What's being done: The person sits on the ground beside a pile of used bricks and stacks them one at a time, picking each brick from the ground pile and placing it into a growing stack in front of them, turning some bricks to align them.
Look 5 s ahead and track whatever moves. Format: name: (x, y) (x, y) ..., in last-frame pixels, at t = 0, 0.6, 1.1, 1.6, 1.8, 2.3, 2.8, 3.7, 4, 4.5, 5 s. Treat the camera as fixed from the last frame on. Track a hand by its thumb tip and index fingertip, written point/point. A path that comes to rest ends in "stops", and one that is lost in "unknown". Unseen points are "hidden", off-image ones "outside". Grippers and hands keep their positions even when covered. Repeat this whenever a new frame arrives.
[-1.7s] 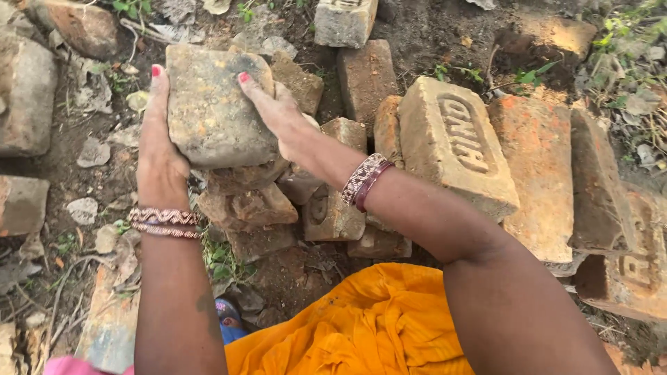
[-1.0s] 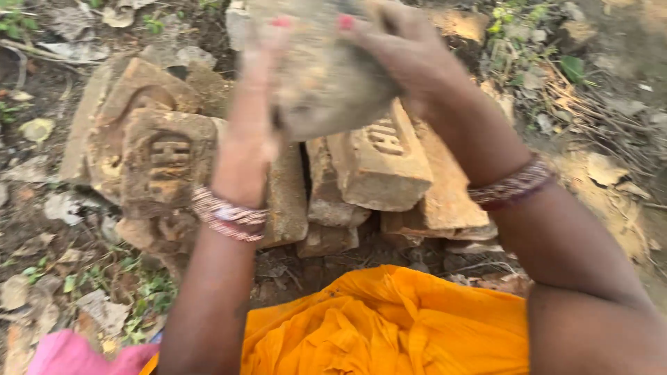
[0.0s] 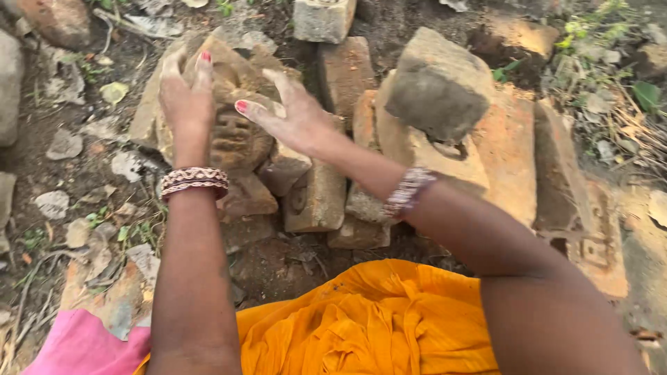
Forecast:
broken brick stamped HI: (236, 135) (230, 133) (244, 69) (666, 92) (561, 200) stops
broken brick stamped D: (248, 196) (248, 196) (248, 196) (248, 196) (248, 196) (248, 196) (248, 196) (248, 196) (226, 228) (274, 158) (367, 182)
left hand: (206, 59)/(187, 55) (222, 114)/(199, 117) (244, 49)/(210, 18) outside outside (436, 17)/outside (175, 93)/(137, 103) (151, 201)/(164, 203) (168, 197)/(176, 224) (226, 79)/(227, 95) (347, 142)/(319, 108)
right hand: (238, 107)/(268, 66) (233, 106)/(271, 105) (258, 18)/outside outside (666, 96)/(664, 88) (620, 21)/(611, 21) (241, 74)/(258, 56) (219, 182)/(248, 159) (217, 207)/(239, 187) (277, 117)/(309, 80) (314, 103)/(335, 74)

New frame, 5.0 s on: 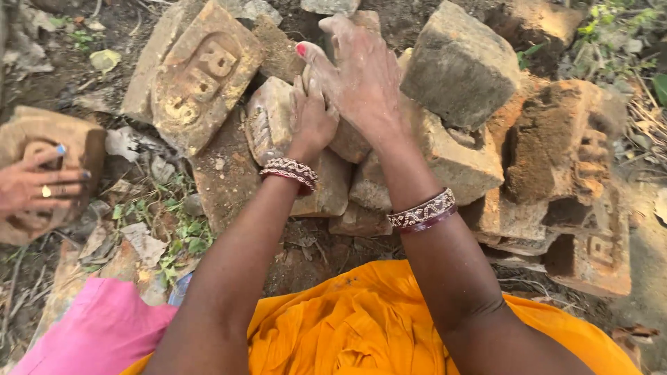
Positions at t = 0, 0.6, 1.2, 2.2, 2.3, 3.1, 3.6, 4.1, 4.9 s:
broken brick stamped D: (352, 130) (295, 134) stops
large brick stamped RPS: (205, 78) (205, 78) (185, 87) (204, 70) (239, 79) (353, 106) stops
long grey-brown brick: (151, 60) (151, 60) (151, 60) (151, 60) (151, 60) (151, 60) (151, 60) (127, 76) (116, 151)
left hand: (336, 105)/(310, 69) (104, 54)/(103, 68) (174, 44)/(130, 31) (154, 18)/(163, 10) (189, 6)/(192, 8) (283, 59)/(287, 54) (143, 115)/(89, 112) (196, 101)/(157, 47) (133, 171)/(61, 114)
right hand: (304, 51)/(325, 26) (202, 117)/(230, 102) (195, 93)/(234, 108) (192, 72)/(240, 46) (221, 52)/(267, 22) (229, 83)/(258, 26) (194, 188)/(210, 158) (194, 214)/(199, 173) (176, 207)/(190, 162)

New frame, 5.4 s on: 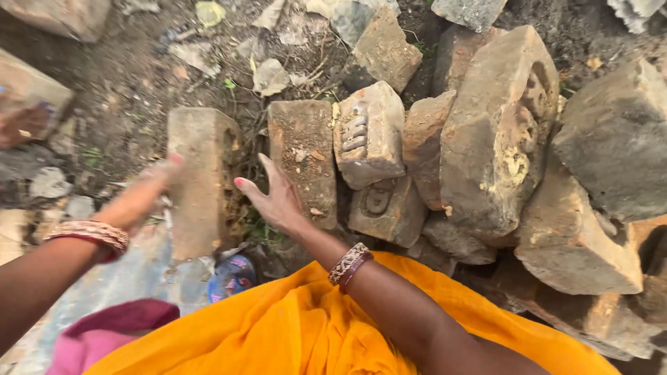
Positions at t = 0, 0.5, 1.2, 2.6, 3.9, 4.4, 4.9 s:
grey half brick: (615, 138) (615, 138) (615, 138) (615, 138) (455, 95) (368, 132) (387, 126)
large brick stamped RPS: (498, 130) (498, 130) (498, 130) (498, 130) (498, 130) (498, 130) (525, 125)
long grey-brown brick: (203, 182) (196, 175) (203, 190) (330, 207) stops
left hand: (175, 163)/(179, 162) (170, 170)/(194, 177) (174, 176)/(198, 176) outside/(612, 9) (453, 6)/(440, 9) (352, 122)/(320, 88) (563, 100)/(497, 43)
right hand: (239, 183)/(267, 151) (173, 193)/(231, 150) (179, 211)/(231, 141) unknown

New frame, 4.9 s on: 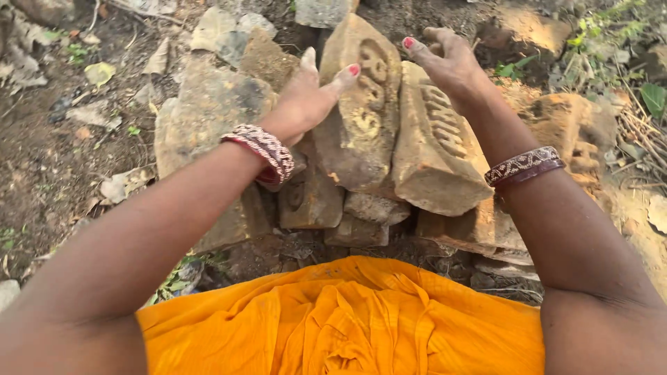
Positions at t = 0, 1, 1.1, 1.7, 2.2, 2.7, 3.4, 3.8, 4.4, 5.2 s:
broken brick stamped D: (297, 144) (297, 144) (297, 144) (297, 144) (297, 144) (297, 144) (297, 144) (320, 141) (318, 72) (290, 68)
large brick stamped RPS: (357, 102) (354, 115) (354, 113) (351, 132) (304, 102) (176, 129) (190, 134) (194, 132) (199, 122) (193, 125)
left hand: (354, 73)/(307, 50) (352, 122)/(301, 83) (352, 122)/(301, 87) (345, 158)/(307, 110) (301, 117)/(257, 50) (181, 90)/(158, 72) (199, 81)/(160, 67) (199, 72)/(180, 84) (207, 61)/(178, 37) (203, 62)/(174, 38)
right hand: (405, 42)/(427, 28) (358, 63)/(381, 51) (364, 70)/(387, 49) (361, 80)/(383, 60) (349, 36)/(344, 27) (200, 72)/(217, 17) (313, 139)/(321, 62) (301, 161)/(312, 66) (297, 64)/(340, 9) (286, 79)/(289, 46)

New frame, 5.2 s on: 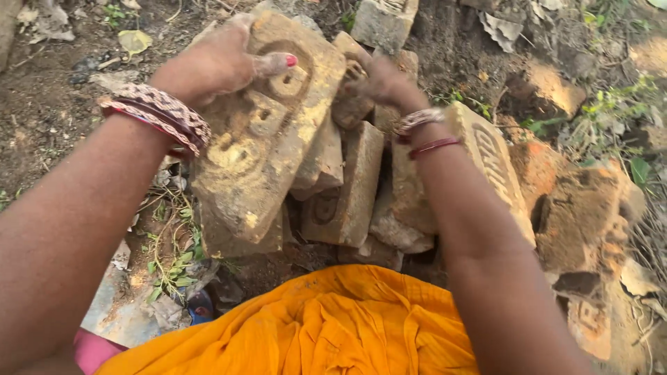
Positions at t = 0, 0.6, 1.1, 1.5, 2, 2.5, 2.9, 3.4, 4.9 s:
broken brick stamped HI: (584, 221) (584, 221) (584, 221) (584, 221) (584, 221) (584, 221) (584, 221) (584, 221) (426, 80)
broken brick stamped D: (352, 78) (376, 85) (376, 85) (376, 85) (376, 85) (376, 85) (376, 85) (376, 85) hidden
large brick stamped RPS: (266, 123) (272, 121) (280, 119) stops
tan brick stamped HIND: (488, 172) (488, 172) (488, 172) (506, 196) (498, 191) (502, 164) (410, 153) (440, 150) (440, 150)
left hand: (293, 62)/(262, 27) (313, 48)/(266, 57) (489, 111)/(448, 65) (503, 160)/(444, 149) (496, 237)/(447, 235) (475, 217)/(461, 207) (453, 180)/(383, 135) (549, 262)/(496, 197) (439, 73)/(414, 31)
right hand: (344, 87)/(351, 54) (521, 125)/(547, 99) (548, 119)/(570, 106) (506, 122)/(527, 119) (468, 112)/(480, 118) (442, 77)/(450, 76) (413, 107)/(423, 95) (572, 115)/(580, 113) (436, 33)/(429, 29)

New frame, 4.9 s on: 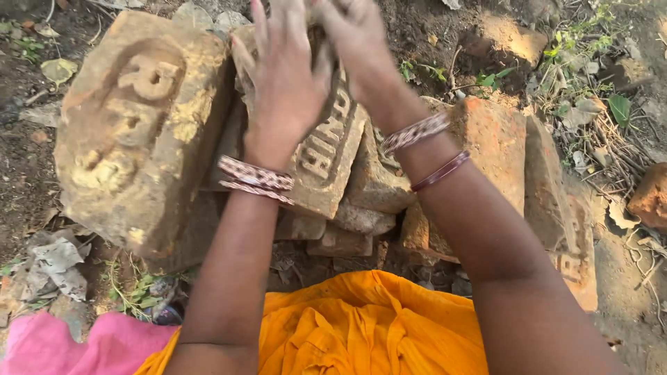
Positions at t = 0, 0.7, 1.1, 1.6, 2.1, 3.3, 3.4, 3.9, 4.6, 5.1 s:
broken brick stamped HI: (287, 57) (321, 81) stops
plain orange brick: (490, 156) (490, 156) (508, 165) (494, 168) (488, 166) (494, 131) (456, 137) (448, 139) (437, 137) (467, 139)
left hand: (330, 43)/outside (474, 146)/(446, 98) (479, 186)/(423, 155) (478, 221)/(424, 188) (487, 216)/(428, 184) (500, 140)/(419, 101) (493, 156)/(429, 99) (464, 165)/(440, 127) (456, 159)/(445, 143) (428, 122)/(416, 107)
right hand: outside (534, 100)/(533, 100) (515, 100)/(524, 87) (478, 92)/(493, 118) (480, 96)/(480, 112) (473, 90)/(459, 92) (450, 106)/(442, 112) (449, 124)/(435, 127) (438, 142)/(430, 129) (469, 112)/(461, 121)

